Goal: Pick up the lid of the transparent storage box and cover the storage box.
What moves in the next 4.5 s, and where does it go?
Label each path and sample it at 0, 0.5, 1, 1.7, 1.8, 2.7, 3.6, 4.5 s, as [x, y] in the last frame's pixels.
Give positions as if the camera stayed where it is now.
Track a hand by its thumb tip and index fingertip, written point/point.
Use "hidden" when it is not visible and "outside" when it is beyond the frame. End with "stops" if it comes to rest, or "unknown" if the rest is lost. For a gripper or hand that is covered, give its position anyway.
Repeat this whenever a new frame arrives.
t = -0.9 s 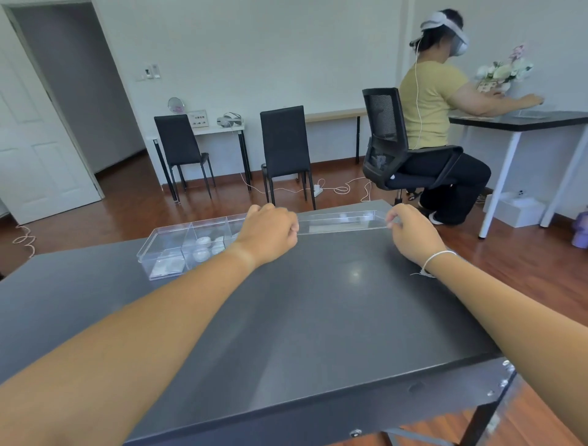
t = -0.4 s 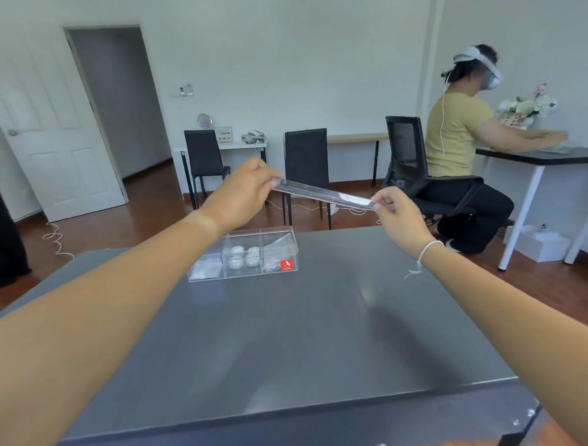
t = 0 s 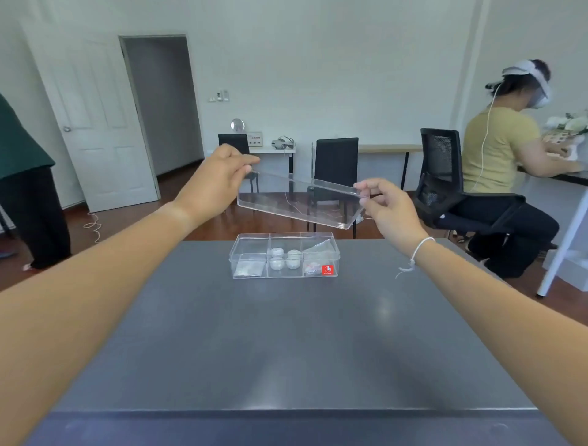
transparent plastic lid: [299, 199] [279, 214] [282, 230] [285, 237] [286, 238] [284, 242] stops
left hand: [245, 165]/[255, 155] [218, 191]/[220, 178] [225, 223]/[228, 222] [232, 237]/[236, 237] [233, 240]/[239, 241] [236, 242]/[235, 245] [232, 241]/[240, 248] [240, 261]/[230, 241]
right hand: [363, 199]/[354, 187] [339, 187]/[330, 179] [333, 210]/[331, 207] [331, 230]/[333, 220] [330, 232]/[334, 223] [328, 232]/[328, 232] [330, 237]/[333, 234] [326, 261]/[342, 239]

